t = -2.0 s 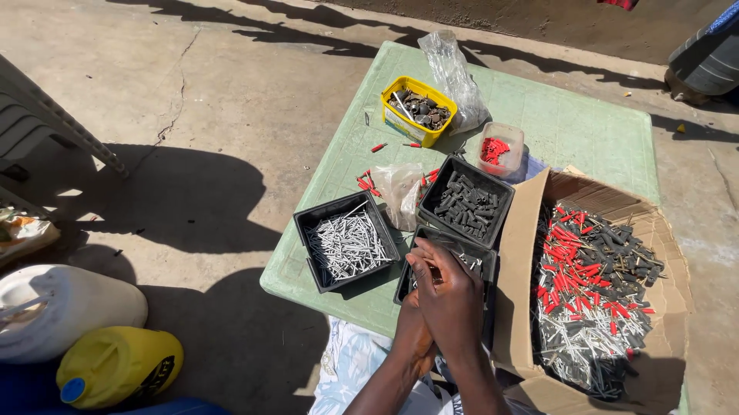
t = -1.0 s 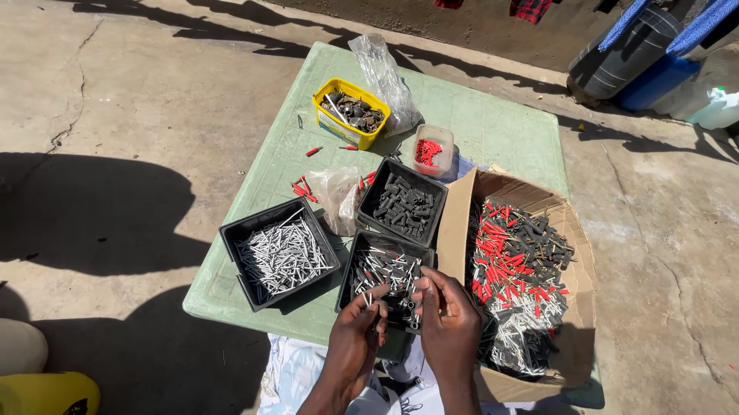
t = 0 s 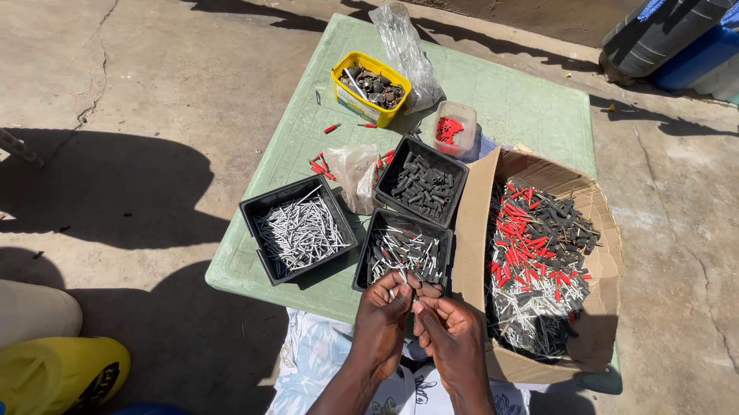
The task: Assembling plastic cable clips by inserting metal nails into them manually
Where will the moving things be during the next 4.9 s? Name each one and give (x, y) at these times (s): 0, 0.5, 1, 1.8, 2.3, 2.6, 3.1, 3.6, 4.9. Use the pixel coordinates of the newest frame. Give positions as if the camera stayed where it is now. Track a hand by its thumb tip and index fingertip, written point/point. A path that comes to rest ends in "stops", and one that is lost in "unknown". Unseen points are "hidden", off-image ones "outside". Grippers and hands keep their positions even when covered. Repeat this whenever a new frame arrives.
bunch of thin white pins: (405, 280) (406, 281) (419, 283) (455, 303) (405, 295) (404, 307) hidden hidden hidden
small black plastic clip: hidden hidden hidden hidden hidden hidden hidden (398, 258) (407, 270)
left hand: (412, 280)/(417, 292) (411, 280)/(415, 291) (420, 286)/(435, 298) (401, 279)/(409, 281) (399, 281)/(404, 284) (376, 267)/(383, 267) (382, 291)/(382, 280) (395, 262)/(398, 248) (395, 272)/(402, 263)
right hand: (415, 304)/(408, 306) (418, 308)/(419, 337) (435, 300)/(436, 279) (460, 298)/(455, 302) (406, 306)/(403, 298) (403, 313)/(402, 317) (349, 229)/(340, 220) (443, 372)/(432, 362) (419, 268)/(416, 255)

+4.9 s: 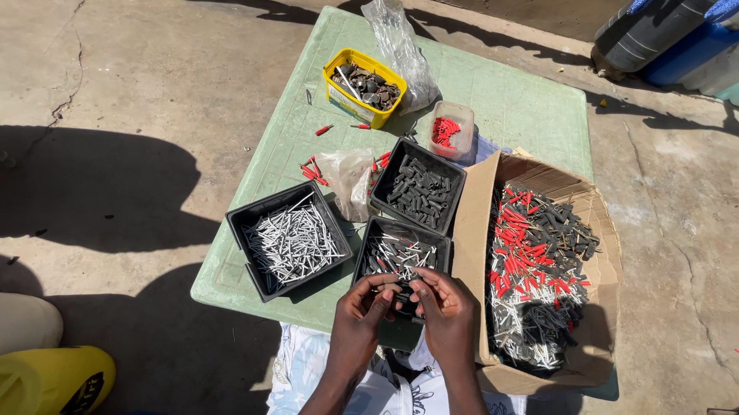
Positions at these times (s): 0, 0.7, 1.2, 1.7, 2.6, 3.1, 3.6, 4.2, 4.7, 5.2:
bunch of thin white pins: hidden hidden hidden hidden (440, 294) (419, 299) (441, 296) (438, 302) hidden hidden
left hand: (393, 291)/(400, 280) (403, 284)/(402, 277) (410, 219)/(414, 210) (434, 264)/(423, 260) (440, 282)/(430, 281) (408, 271)/(419, 273) (394, 267)/(408, 266) (371, 264)/(384, 267) (371, 292)/(374, 278) (386, 291)/(401, 286)
right hand: (416, 284)/(413, 269) (432, 320)/(423, 316) (434, 326)/(425, 322) (430, 331)/(423, 326) (433, 312)/(439, 286) (425, 314)/(420, 341) (442, 311)/(420, 317) (440, 315)/(422, 329) (374, 267)/(368, 256) (444, 314)/(431, 306)

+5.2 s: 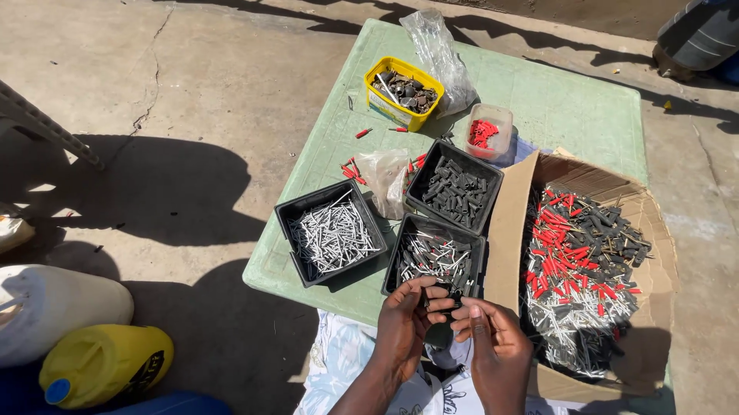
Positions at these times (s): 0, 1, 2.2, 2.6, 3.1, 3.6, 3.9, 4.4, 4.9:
red plastic clip: hidden hidden hidden hidden hidden (462, 230) (447, 228) (443, 234) (410, 240)
left hand: (419, 284)/(434, 281) (443, 278)/(451, 269) (448, 246)/(450, 243) (436, 229)/(442, 231) (436, 227)/(440, 239) (394, 220)/(402, 229) (436, 231)/(446, 232) (455, 230)/(455, 232) (419, 239)/(421, 245)
right hand: (476, 309)/(463, 301) (458, 350)/(443, 349) (474, 261)/(466, 255) (450, 235)/(441, 231) (452, 234)/(444, 239) (477, 232)/(473, 237) (465, 225)/(456, 231) (474, 236)/(463, 243) (483, 232)/(482, 239)

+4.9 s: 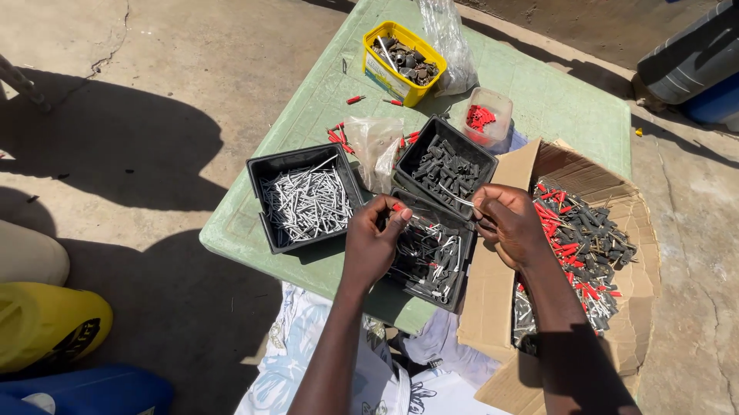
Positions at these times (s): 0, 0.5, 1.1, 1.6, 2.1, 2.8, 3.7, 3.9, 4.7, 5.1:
red plastic clip: (397, 207) (413, 209) (430, 211) (446, 198) hidden hidden hidden hidden hidden hidden
handful of black plastic clips: hidden hidden hidden (422, 233) (423, 231) (414, 236) (474, 182) hidden hidden hidden
left hand: (408, 207)/(409, 215) (438, 228)/(441, 240) (415, 209)/(432, 232) (423, 232)/(437, 210) (417, 217)/(433, 222) (388, 203)/(424, 206) (389, 207)/(416, 190) (389, 207)/(408, 192) (376, 200)/(402, 184) (376, 201)/(400, 184)
right hand: (476, 209)/(475, 216) (397, 176)/(391, 171) (436, 211)/(425, 201) (454, 204)/(443, 196) (550, 176)/(560, 173) (433, 221)/(432, 210) (461, 185)/(463, 163) (457, 190)/(456, 177) (411, 261)/(414, 246) (414, 256)/(411, 237)

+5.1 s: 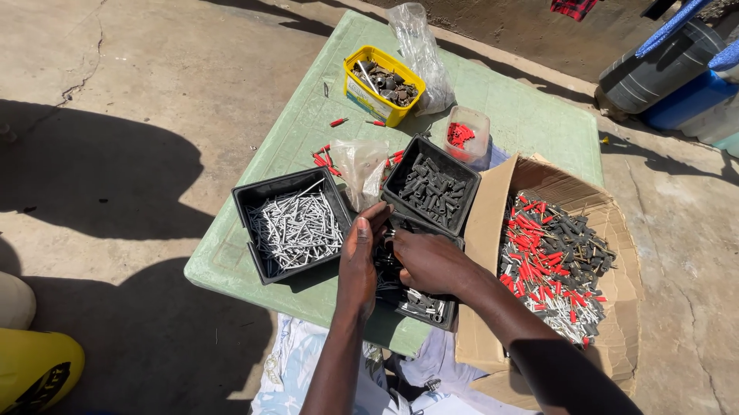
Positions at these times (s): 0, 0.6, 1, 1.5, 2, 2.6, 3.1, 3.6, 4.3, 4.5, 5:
bunch of thin white pins: hidden (408, 229) (425, 239) (423, 246) (414, 241) (402, 233) (401, 221) (413, 221) (408, 214) (364, 208) hidden
left hand: (362, 219)/(385, 201) (409, 231)/(403, 211) (381, 225)/(392, 221) (391, 226)/(397, 232) (390, 226)/(397, 230) (374, 222)/(383, 229) (381, 221)/(394, 228) (354, 218)/(364, 223) (381, 231)/(394, 219) (388, 235)/(403, 224) (395, 237)/(407, 224)
right hand: (402, 272)/(398, 253) (409, 242)/(400, 225) (409, 241)/(405, 224) (409, 247)/(398, 233) (409, 233)/(401, 243) (407, 238)/(406, 246) (407, 234)/(403, 241) (423, 235)/(426, 243) (419, 222)/(416, 230) (383, 212)/(378, 224) (376, 205)/(352, 190)

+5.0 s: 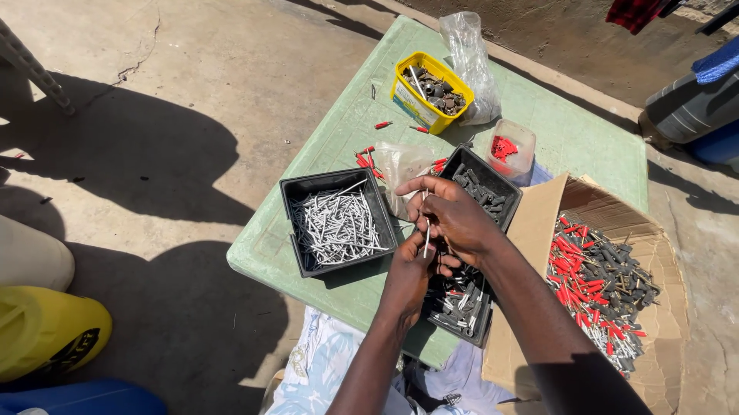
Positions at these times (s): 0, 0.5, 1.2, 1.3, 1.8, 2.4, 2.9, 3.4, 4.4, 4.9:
long bent white wire: (427, 234) (441, 235) (454, 239) (455, 242) (420, 220) (427, 216) (438, 219) (436, 217) hidden hidden
red plastic clip: hidden hidden (464, 226) (482, 209) (437, 230) (428, 236) (434, 240) (440, 242) (427, 243) (438, 240)
left hand: (432, 245)/(445, 233) (446, 231)/(454, 249) (447, 244)/(443, 271) (442, 248)/(435, 276) (419, 234)/(432, 237) (413, 231)/(423, 244) (422, 228)/(433, 245) (426, 229)/(435, 251) (417, 233)/(431, 250) (432, 233)/(446, 243)
right hand: (421, 211)/(397, 193) (450, 213)/(435, 207) (462, 196)/(454, 196) (487, 183)/(477, 186) (442, 232)/(439, 223) (479, 196)/(476, 188) (433, 245)/(430, 235) (449, 221)/(444, 213) (429, 181)/(418, 182) (440, 239)/(437, 233)

